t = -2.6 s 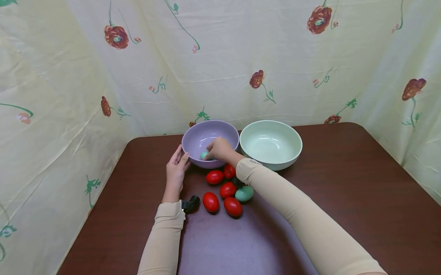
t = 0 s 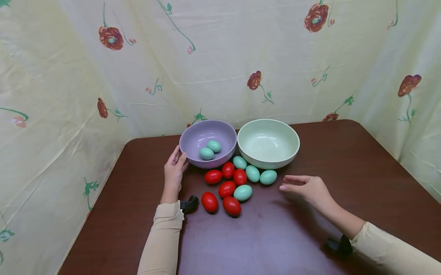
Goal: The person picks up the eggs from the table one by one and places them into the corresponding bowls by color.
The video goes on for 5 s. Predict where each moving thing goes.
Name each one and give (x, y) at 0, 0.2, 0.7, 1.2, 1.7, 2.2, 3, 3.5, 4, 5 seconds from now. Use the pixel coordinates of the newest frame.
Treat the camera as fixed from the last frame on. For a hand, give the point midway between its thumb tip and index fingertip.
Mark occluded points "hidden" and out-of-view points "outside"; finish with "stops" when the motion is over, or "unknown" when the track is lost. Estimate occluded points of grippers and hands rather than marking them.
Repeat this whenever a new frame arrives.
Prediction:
mint green egg: (268, 177) (268, 177) (268, 177) (267, 179) (266, 180) (266, 181) (257, 174) (243, 157) (227, 147) (207, 149)
right hand: (282, 182) (278, 182) (272, 177) (269, 177) (265, 177) (266, 178) (257, 172) (242, 155) (225, 144) (203, 146)

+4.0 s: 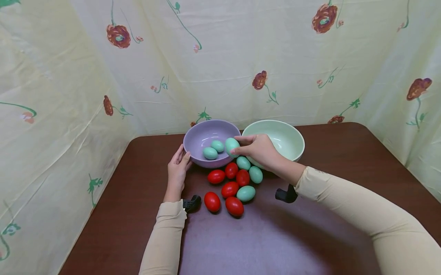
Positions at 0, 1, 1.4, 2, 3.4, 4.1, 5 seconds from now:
mint green egg: (232, 147) (211, 149) (216, 150) (219, 150) (214, 154) stops
right hand: (229, 144) (207, 145) (212, 146) (215, 146) (211, 151) (216, 150) (243, 178)

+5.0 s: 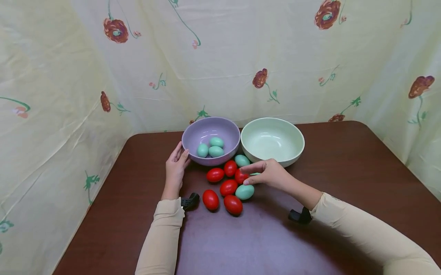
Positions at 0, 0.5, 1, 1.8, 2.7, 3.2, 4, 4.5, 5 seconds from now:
mint green egg: (245, 192) (245, 192) (244, 193) (245, 195) (232, 173) (228, 165) (216, 150) (211, 148) (209, 149)
right hand: (242, 177) (242, 184) (242, 189) (244, 195) (231, 173) (225, 163) (214, 147) (208, 145) (206, 148)

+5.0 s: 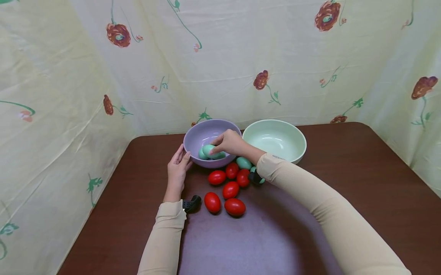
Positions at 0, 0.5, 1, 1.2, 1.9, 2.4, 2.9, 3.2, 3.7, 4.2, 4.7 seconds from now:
right hand: (207, 149) (208, 151) (208, 154) (209, 154) (210, 145) (237, 156) (254, 169) (261, 175) (268, 184) (268, 182) (265, 177)

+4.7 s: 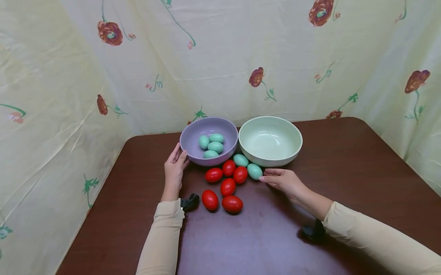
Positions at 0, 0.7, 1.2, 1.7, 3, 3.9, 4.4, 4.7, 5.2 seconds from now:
mint green egg: (254, 171) (254, 171) (253, 172) (253, 172) (244, 166) (227, 147) (218, 142) (211, 143) (203, 144)
right hand: (261, 174) (256, 173) (255, 172) (254, 171) (245, 164) (229, 146) (219, 142) (211, 141) (203, 143)

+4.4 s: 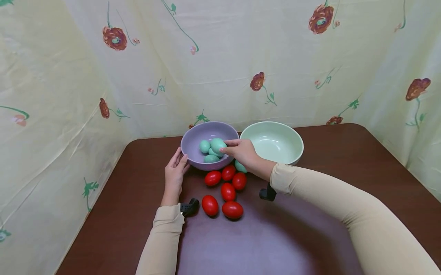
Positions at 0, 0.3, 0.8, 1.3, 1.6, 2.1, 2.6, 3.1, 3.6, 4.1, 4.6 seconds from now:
mint green egg: (218, 146) (212, 146) (204, 147) (205, 148) (204, 151) (204, 155) stops
right hand: (220, 145) (212, 145) (204, 146) (205, 146) (203, 150) (202, 154) (202, 156) (201, 159) (220, 182) (232, 191) (235, 201)

